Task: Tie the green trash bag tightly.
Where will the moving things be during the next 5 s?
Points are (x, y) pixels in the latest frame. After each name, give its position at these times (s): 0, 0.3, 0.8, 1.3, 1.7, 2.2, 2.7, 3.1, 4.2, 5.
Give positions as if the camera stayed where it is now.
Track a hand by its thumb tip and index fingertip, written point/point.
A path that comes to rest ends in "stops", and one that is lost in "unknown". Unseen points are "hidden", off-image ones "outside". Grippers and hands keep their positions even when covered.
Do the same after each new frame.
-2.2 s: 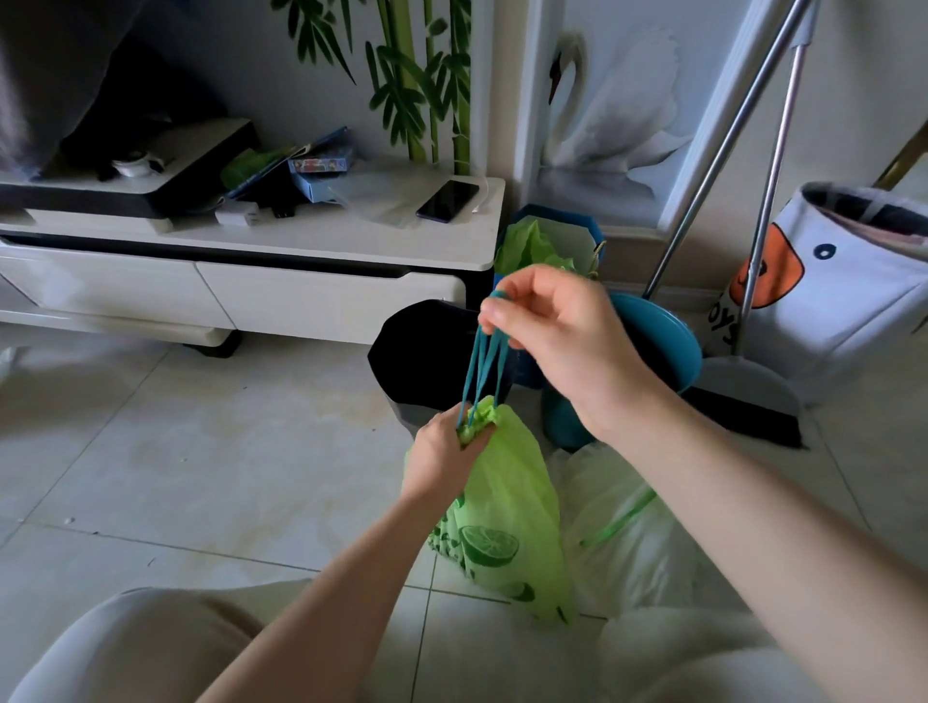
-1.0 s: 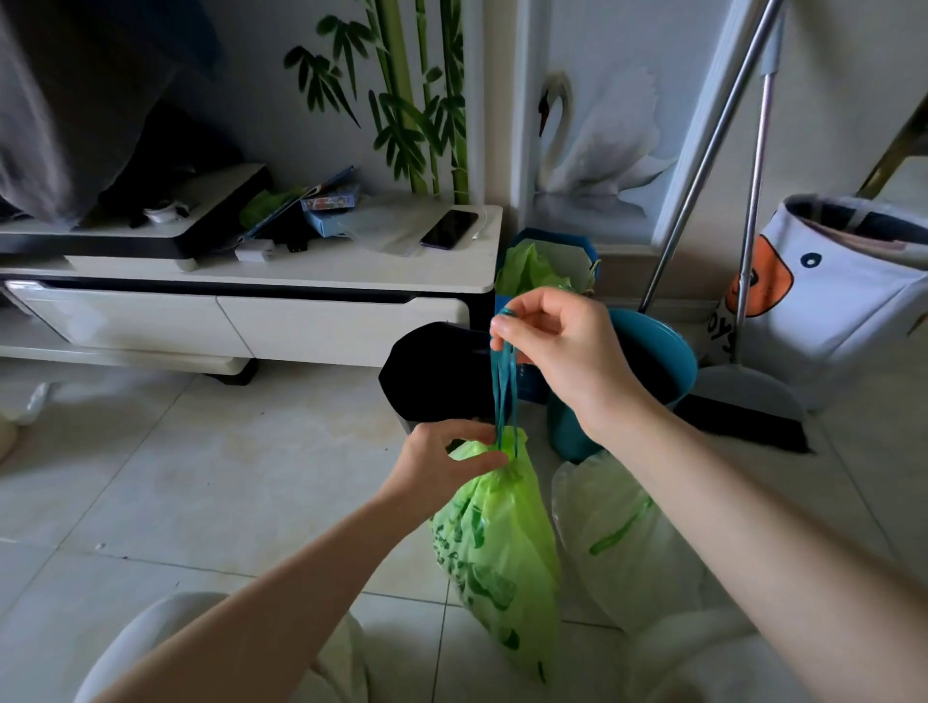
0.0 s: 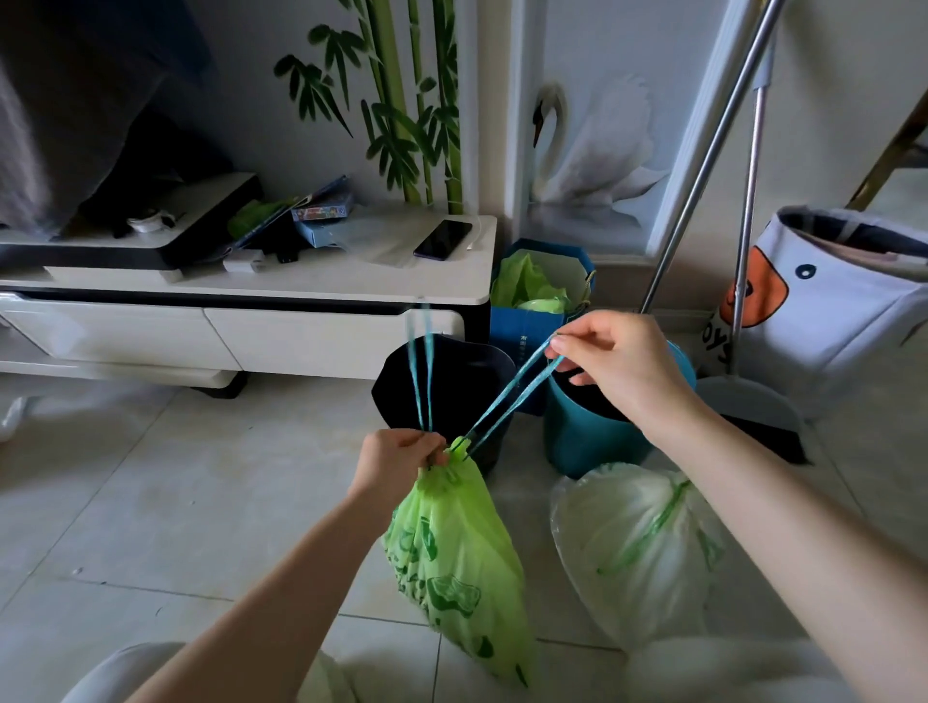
green trash bag: (460, 558) (463, 567) (463, 592) (464, 589) (473, 584) (484, 605) (486, 612) (486, 611) (464, 607) (460, 601)
left hand: (437, 434)/(445, 453) (479, 467)/(472, 481) (504, 505)/(474, 524) (484, 488)/(482, 508) (477, 481)/(488, 487) (481, 507)/(485, 512) (480, 527)/(478, 520) (477, 519)/(477, 508) (468, 502)/(460, 494) (446, 497)/(441, 497)
right hand: (559, 340)/(550, 344) (493, 380)/(490, 388) (480, 372)/(473, 376) (486, 471)/(504, 494) (519, 524)/(532, 543) (477, 513)/(470, 512) (478, 519)/(476, 513) (481, 520)/(481, 514) (471, 505)/(470, 503) (482, 460)/(476, 466)

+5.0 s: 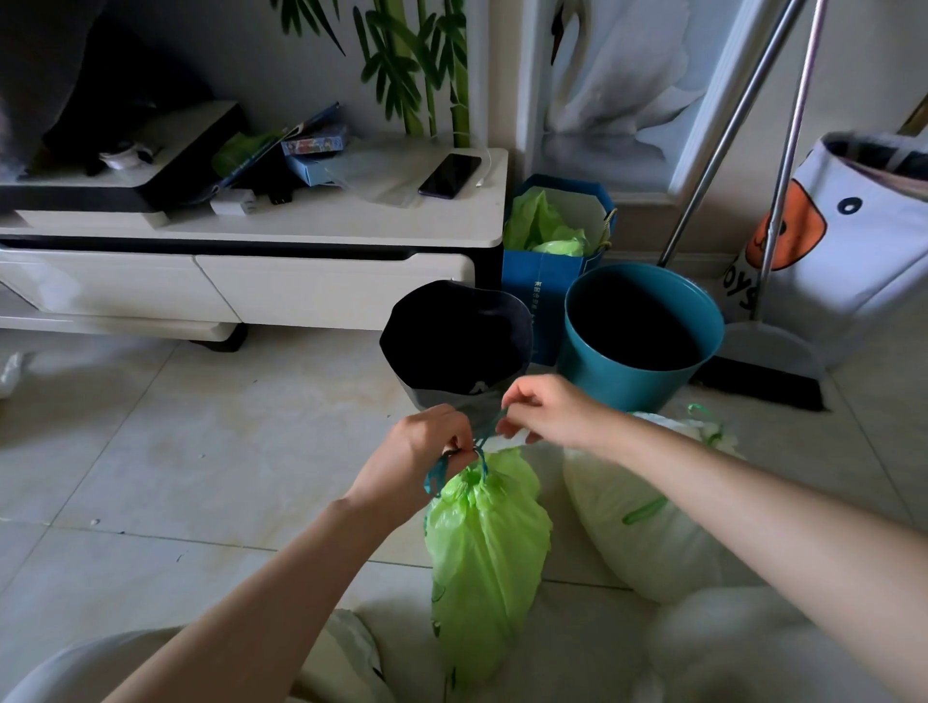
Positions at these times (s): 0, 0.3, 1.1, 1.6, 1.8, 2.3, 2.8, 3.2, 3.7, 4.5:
green trash bag: (486, 554) (483, 557) (488, 557) (497, 559) (499, 557) (512, 557) (524, 541) (548, 537) (555, 535) (562, 541)
white trash bag: (652, 515) (652, 515) (652, 515) (652, 515) (652, 515) (652, 515) (652, 515) (652, 515) (683, 502) (685, 504)
left hand: (468, 450)/(463, 450) (449, 457)/(446, 455) (430, 447)/(430, 451) (359, 481)/(364, 492) (361, 432)/(361, 441) (529, 358)/(539, 388) (512, 342)/(526, 356) (583, 365)/(594, 372) (586, 376)/(602, 377) (603, 391)/(620, 396)
right hand: (504, 412)/(498, 417) (522, 386)/(512, 412) (494, 445)/(494, 446) (580, 452)/(587, 453) (598, 414)/(605, 420) (552, 382)/(535, 378) (615, 404)/(600, 414) (719, 412)/(730, 433) (715, 378)/(706, 395) (722, 399)/(721, 407)

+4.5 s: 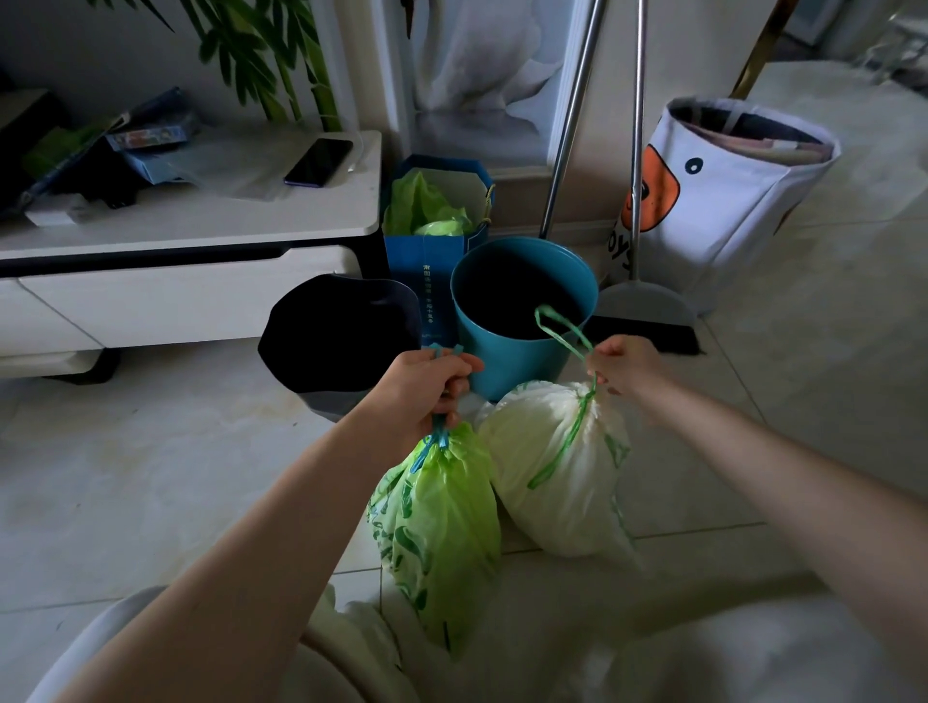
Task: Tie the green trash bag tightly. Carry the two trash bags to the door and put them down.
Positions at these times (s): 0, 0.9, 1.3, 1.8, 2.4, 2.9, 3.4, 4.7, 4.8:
green trash bag: (438, 525) (442, 540) (504, 499) (754, 315) hidden hidden hidden hidden hidden
white trash bag: (558, 464) (557, 485) (600, 459) (821, 309) hidden hidden hidden hidden hidden
left hand: (466, 369)/(481, 372) (494, 362)/(507, 368) (610, 338)/(605, 360) (781, 231)/(791, 249) unknown
right hand: (589, 359)/(588, 366) (572, 437)/(569, 439) (623, 358)/(623, 377) (820, 224)/(841, 246) unknown

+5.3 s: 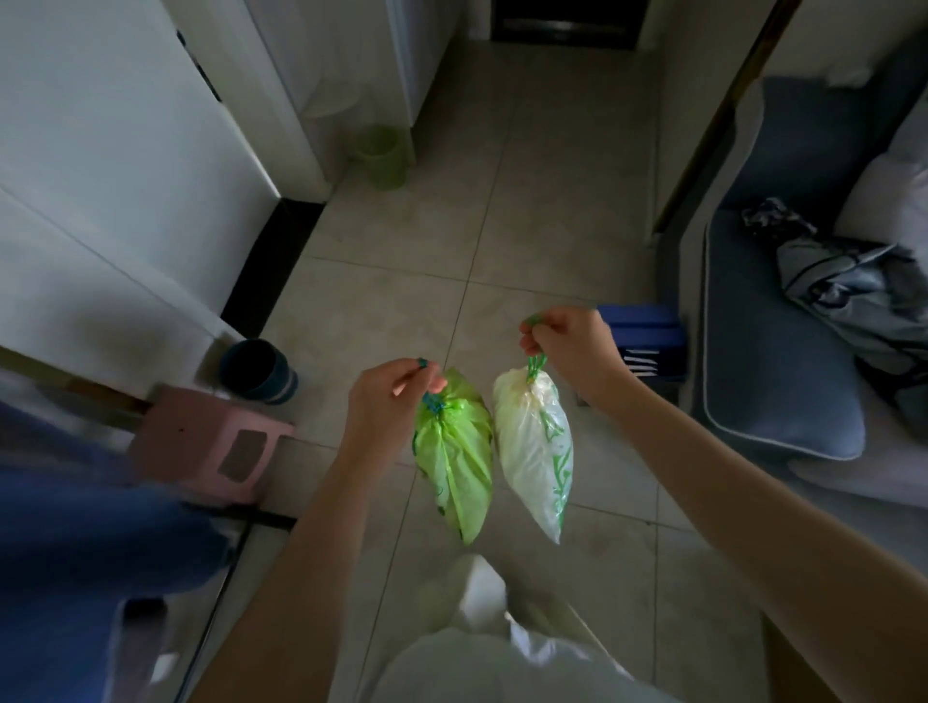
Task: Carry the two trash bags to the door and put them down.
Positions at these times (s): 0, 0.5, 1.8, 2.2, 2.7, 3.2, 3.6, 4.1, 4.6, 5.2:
green trash bag: (455, 454) (480, 218) outside outside outside outside outside outside outside outside
white trash bag: (534, 446) (535, 213) outside outside outside outside outside outside outside outside
left hand: (430, 368)/(443, 372) (480, 143)/(485, 157) outside outside outside outside outside outside outside outside
right hand: (544, 332)/(521, 331) (555, 129)/(547, 140) outside outside outside outside outside outside outside outside

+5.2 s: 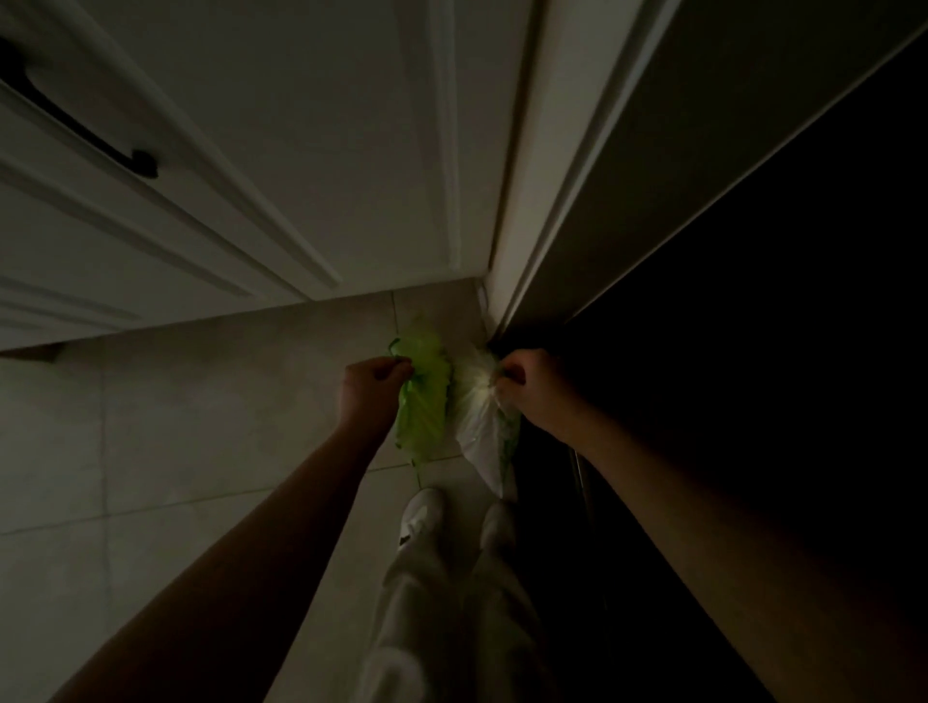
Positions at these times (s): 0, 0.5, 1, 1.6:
green trash bag: (420, 399) (452, 390) (468, 343) (478, 319)
white trash bag: (486, 420) (528, 391) (548, 377) (540, 387)
left hand: (409, 365)/(409, 362) (450, 310)/(448, 311) (473, 274)/(471, 280) (470, 318)/(464, 302)
right hand: (496, 376)/(496, 370) (609, 316)/(608, 312) (622, 304)/(617, 307) (615, 317)/(608, 314)

